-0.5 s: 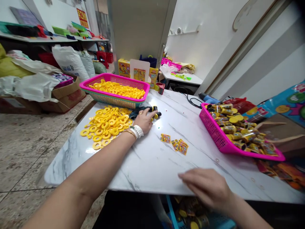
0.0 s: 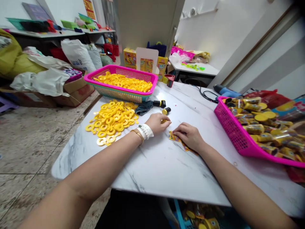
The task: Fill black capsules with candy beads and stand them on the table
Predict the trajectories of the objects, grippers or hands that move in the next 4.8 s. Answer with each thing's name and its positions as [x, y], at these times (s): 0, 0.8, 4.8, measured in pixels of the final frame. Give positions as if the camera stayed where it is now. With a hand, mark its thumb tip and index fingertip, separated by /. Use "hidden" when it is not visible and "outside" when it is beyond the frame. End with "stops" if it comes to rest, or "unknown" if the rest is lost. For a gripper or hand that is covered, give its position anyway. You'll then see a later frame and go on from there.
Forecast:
black capsule with yellow cap: [163, 121] [166, 124] [168, 128]
left hand: [171, 122]/[170, 122] [169, 114]/[166, 123] [169, 120]/[168, 126]
right hand: [175, 133]/[175, 135] [198, 104]/[198, 106] [197, 88]/[201, 88]

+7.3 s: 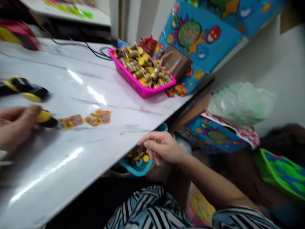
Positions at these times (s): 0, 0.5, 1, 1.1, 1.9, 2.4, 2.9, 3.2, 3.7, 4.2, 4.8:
black capsule with yellow cap: hidden [20, 123] [1, 124] [2, 124] outside outside outside outside hidden hidden hidden
colorful yellow label sleeve: [71, 122] [71, 122] [71, 122] [71, 122] [22, 106] [41, 106] [41, 119] [51, 106] [26, 115] [33, 107] [30, 111]

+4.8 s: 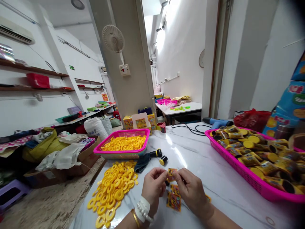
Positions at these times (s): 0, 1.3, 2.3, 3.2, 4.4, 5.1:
black capsule with yellow cap: hidden hidden [168, 170] [169, 175] [159, 178] [162, 180]
colorful yellow label sleeve: [171, 174] [172, 172] [165, 169] [168, 173] [166, 174] [169, 176]
left hand: [170, 171]/[166, 175] [170, 171]/[167, 172] [163, 167]/[164, 167] [166, 171]/[167, 171] [172, 177]/[173, 171] [173, 179]/[173, 176]
right hand: [175, 174]/[176, 182] [176, 173]/[180, 183] [175, 167]/[176, 162] [170, 178]/[174, 170] [173, 179]/[170, 169] [173, 178]/[174, 177]

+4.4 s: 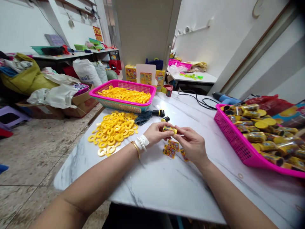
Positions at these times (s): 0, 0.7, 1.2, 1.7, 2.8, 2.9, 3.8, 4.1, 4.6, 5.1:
black capsule with yellow cap: [171, 130] [173, 132] [173, 134] [172, 137] hidden hidden hidden hidden hidden hidden
colorful yellow label sleeve: [168, 130] [171, 132] [171, 133] [170, 137] hidden hidden hidden hidden hidden hidden
colorful yellow label sleeve: [173, 145] [173, 145] [173, 145] [173, 145] [173, 145] [173, 145] [173, 144] [172, 143] [179, 131] [179, 131]
colorful yellow label sleeve: [169, 151] [169, 151] [169, 151] [169, 151] [169, 151] [169, 151] [169, 151] [170, 149] [151, 170] [151, 170]
left hand: [177, 133]/[176, 129] [176, 134]/[174, 133] [174, 131]/[173, 135] [174, 126]/[174, 138] [162, 127]/[161, 129] [163, 133]/[162, 134] [168, 144]/[168, 144] [167, 147]/[167, 143] [177, 138]/[170, 137] [172, 128]/[170, 132]
right hand: [175, 135]/[175, 126] [176, 133]/[175, 134] [177, 136]/[177, 132] [176, 138]/[175, 132] [218, 201]/[212, 198] [195, 161]/[190, 158] [178, 136]/[177, 137] [175, 142]/[175, 144] [184, 131]/[183, 133] [183, 129]/[180, 137]

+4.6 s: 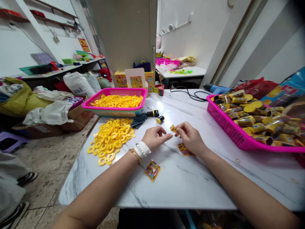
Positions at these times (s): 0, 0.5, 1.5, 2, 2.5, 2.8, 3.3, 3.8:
black capsule with yellow cap: [160, 120] [160, 120] [160, 120] [162, 117] [169, 124] [168, 126] [170, 127] [163, 130]
colorful yellow label sleeve: [173, 129] [173, 130] [169, 131] [157, 125] [160, 126] [161, 128] [164, 127] [161, 129]
left hand: [173, 136]/[166, 136] [166, 128]/[165, 132] [171, 131]/[170, 133] [158, 122]/[156, 124] [158, 124]/[159, 125] [160, 124]/[161, 127] [160, 123]/[161, 125] [167, 131]/[166, 128]
right hand: [178, 129]/[178, 131] [176, 127]/[175, 135] [172, 132]/[171, 138] [163, 124]/[161, 122] [170, 124]/[170, 123] [167, 130]/[169, 124] [167, 130]/[172, 125] [168, 134]/[166, 123]

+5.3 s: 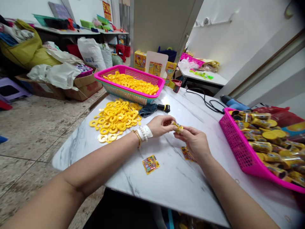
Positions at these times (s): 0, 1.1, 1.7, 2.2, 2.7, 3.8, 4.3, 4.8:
black capsule with yellow cap: [177, 127] [175, 134] hidden hidden hidden hidden hidden hidden
colorful yellow label sleeve: [175, 126] [175, 133] hidden hidden hidden hidden hidden hidden
colorful yellow label sleeve: [151, 164] [151, 164] [151, 164] [154, 169] [170, 122] [174, 119] [174, 118] [163, 119]
left hand: [180, 129]/[177, 126] [180, 124]/[174, 133] [161, 160]/[163, 157] [171, 137]/[165, 138] [174, 120]/[168, 124] [170, 114]/[167, 119] [177, 121]/[171, 123] [168, 117]/[165, 119]
right hand: [178, 130]/[177, 129] [174, 140]/[173, 124] outside [154, 168]/[156, 163] [168, 125]/[171, 117] [178, 118]/[173, 126] [175, 121]/[171, 127] [166, 107]/[165, 102]

